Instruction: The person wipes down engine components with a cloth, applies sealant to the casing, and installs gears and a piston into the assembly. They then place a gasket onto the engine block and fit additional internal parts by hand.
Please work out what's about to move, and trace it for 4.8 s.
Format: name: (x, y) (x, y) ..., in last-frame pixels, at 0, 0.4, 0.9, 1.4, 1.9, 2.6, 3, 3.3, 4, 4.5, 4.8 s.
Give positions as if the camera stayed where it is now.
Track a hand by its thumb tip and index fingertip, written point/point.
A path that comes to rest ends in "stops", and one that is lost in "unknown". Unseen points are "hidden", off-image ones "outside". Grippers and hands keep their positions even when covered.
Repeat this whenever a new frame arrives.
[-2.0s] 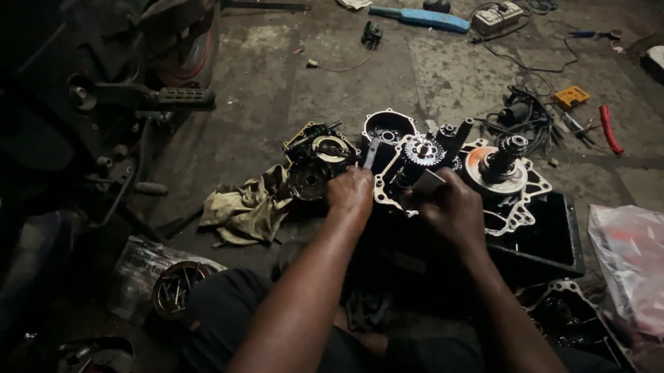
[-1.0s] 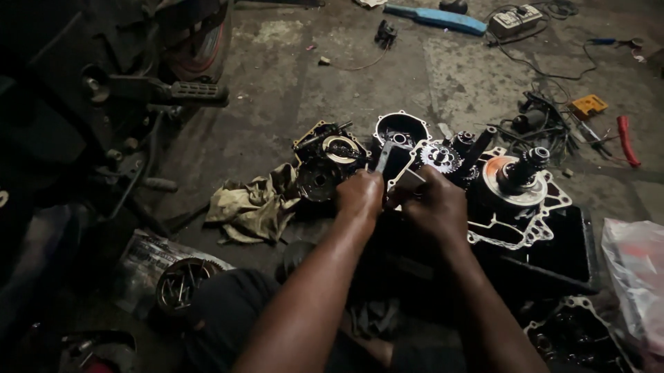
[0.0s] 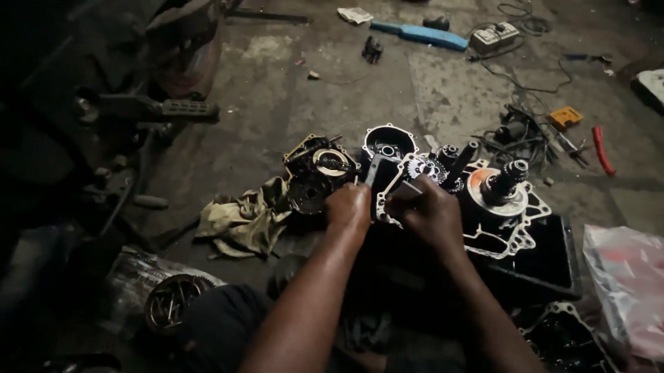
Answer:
silver sealant tube: (405, 194) (395, 186) (400, 172) (400, 168) (407, 170) (395, 174) (394, 167) (389, 167) (390, 169) (401, 166) (399, 168)
left hand: (359, 206)/(359, 198) (358, 199)/(360, 197) (357, 200)/(362, 196) (357, 200)/(361, 195) (360, 202)/(362, 196) (362, 207)/(361, 200) (360, 180)/(352, 177) stops
right hand: (398, 206)/(405, 192) (395, 196)/(398, 180) (404, 187)/(409, 165) (398, 179)/(404, 164) (395, 176)/(409, 167) (406, 175)/(395, 162) (389, 179)/(390, 161) (387, 182)/(387, 165) (385, 175)/(394, 167) (400, 172)/(402, 156) (409, 167)/(405, 157)

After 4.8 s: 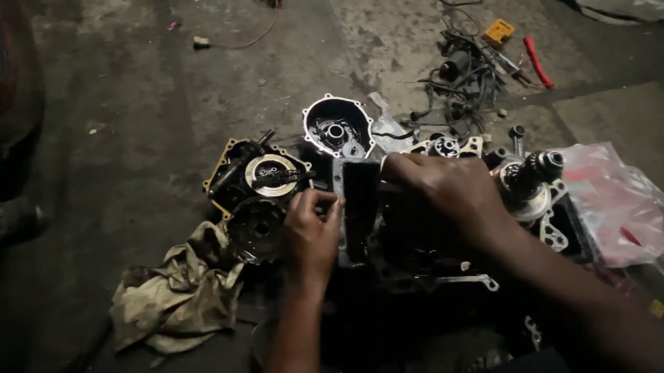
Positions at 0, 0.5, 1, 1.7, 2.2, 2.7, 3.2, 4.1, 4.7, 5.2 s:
silver sealant tube: (392, 181) (385, 151) (452, 206) (401, 240) (334, 183) (364, 157) (360, 150) (369, 142) (379, 144) (378, 146)
left hand: (341, 200)/(329, 200) (341, 193)/(331, 194) (431, 235)/(466, 189) (387, 257)/(401, 212) (328, 183)/(320, 168) (346, 167)/(355, 151) (366, 155)/(366, 136) (373, 147)/(370, 107) (378, 154)/(383, 131) (383, 148)/(382, 138)
right hand: (407, 177)/(398, 163) (405, 145)/(374, 126) (469, 229)/(473, 175) (640, 289)/(527, 241) (662, 224)/(662, 199) (555, 204)/(561, 194) (524, 209)/(535, 202) (539, 115)/(533, 107) (526, 132)/(525, 123) (566, 142)/(560, 131)

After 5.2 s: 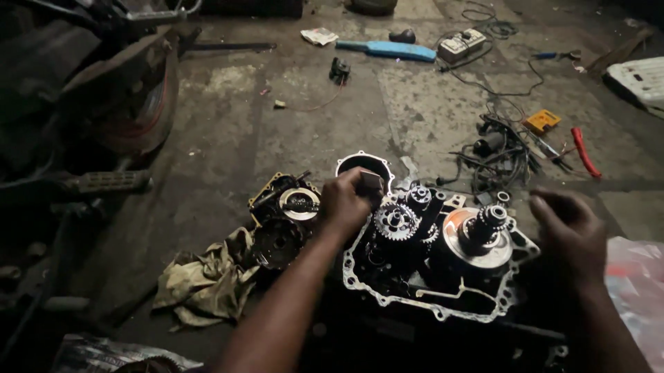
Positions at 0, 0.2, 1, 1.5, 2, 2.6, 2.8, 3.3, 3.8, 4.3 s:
silver sealant tube: (371, 186) (375, 186) (375, 180) (377, 182) (381, 175) (398, 174) (406, 170) (407, 166) (413, 172) (424, 177)
left hand: (376, 189)/(375, 181) (376, 187)/(377, 179) (382, 182)/(381, 170) (376, 191)/(387, 179) (385, 181)/(390, 172) (399, 182)/(408, 171) (401, 177)/(416, 170) (396, 178)/(416, 169) (403, 181)/(423, 174) (418, 185)/(434, 180)
right hand: (537, 205)/(538, 195) (534, 243)/(537, 235) (517, 228)/(522, 221) (515, 232)/(521, 219) (515, 236)/(519, 227) (514, 236)/(520, 223) (513, 236)/(520, 225) (513, 234)/(519, 225) stops

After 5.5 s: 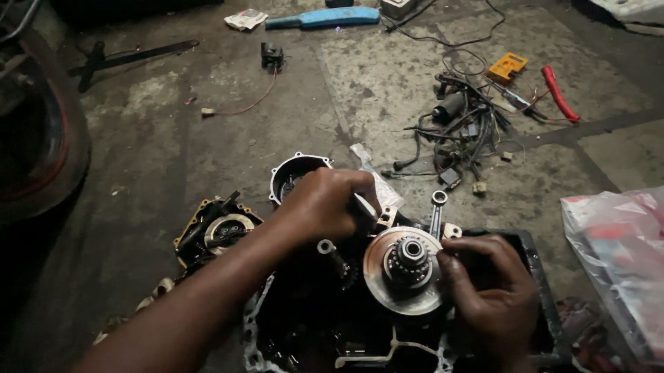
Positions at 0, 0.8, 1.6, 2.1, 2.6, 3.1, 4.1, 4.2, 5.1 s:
silver sealant tube: (364, 208) (376, 195) (396, 189) (389, 193) (381, 195) (390, 186) (254, 168) (154, 263) outside
left hand: (354, 222)/(377, 211) (373, 204)/(387, 188) (394, 200)/(407, 186) (385, 206)/(397, 193) (370, 207)/(389, 192) (378, 202)/(396, 185) (277, 174)/(262, 160) (163, 266)/(147, 244) outside
right hand: (446, 258)/(452, 243) (446, 258)/(452, 245) (451, 263)/(456, 248) (450, 263)/(455, 248) (461, 266)/(467, 248) (472, 265)/(475, 248) (453, 244)/(459, 233) (482, 253)/(487, 234) outside

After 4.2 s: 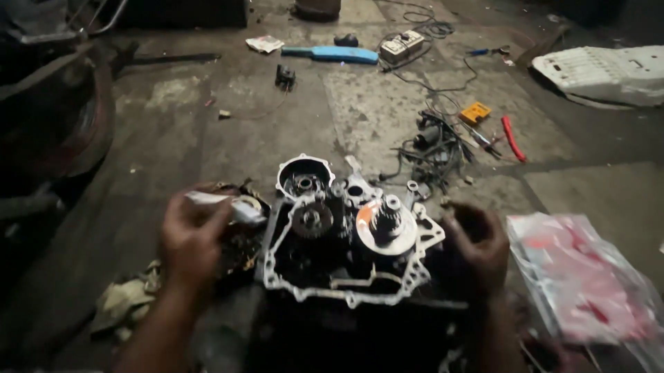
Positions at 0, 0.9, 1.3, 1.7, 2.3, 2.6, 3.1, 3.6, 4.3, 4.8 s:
silver sealant tube: (224, 206) outside outside outside outside outside outside outside (447, 244) (428, 231)
left hand: (232, 208)/(220, 193) outside/(296, 372) outside outside outside outside/(320, 371) outside outside outside/(279, 368) (282, 371)/(271, 367)
right hand: (446, 228)/(450, 216) (361, 366)/(350, 359) (464, 353)/(449, 356) (524, 283)/(501, 279) (506, 225)/(491, 223) (496, 221)/(500, 226) outside outside (438, 253)/(452, 231) (429, 253)/(430, 218)

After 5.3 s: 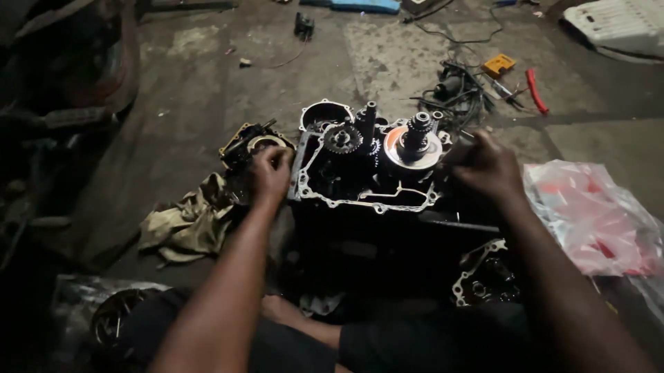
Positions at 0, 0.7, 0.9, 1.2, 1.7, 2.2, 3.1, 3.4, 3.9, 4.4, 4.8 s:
silver sealant tube: (459, 148) (437, 149) (434, 149) (443, 141) (436, 141) (440, 128) (439, 114) (439, 111) (453, 123) (460, 134) (455, 133)
left hand: (286, 153)/(282, 152) (270, 164)/(265, 160) (270, 165)/(266, 161) stops
right hand: (455, 169)/(461, 136) (434, 164)/(437, 142) (428, 167)/(431, 143) (440, 159)/(441, 138) (434, 156)/(433, 136) (439, 149)/(440, 125) (428, 132)/(436, 109) (438, 130)/(437, 103) (437, 142)/(452, 125) (457, 153)/(458, 132) (451, 152)/(452, 131)

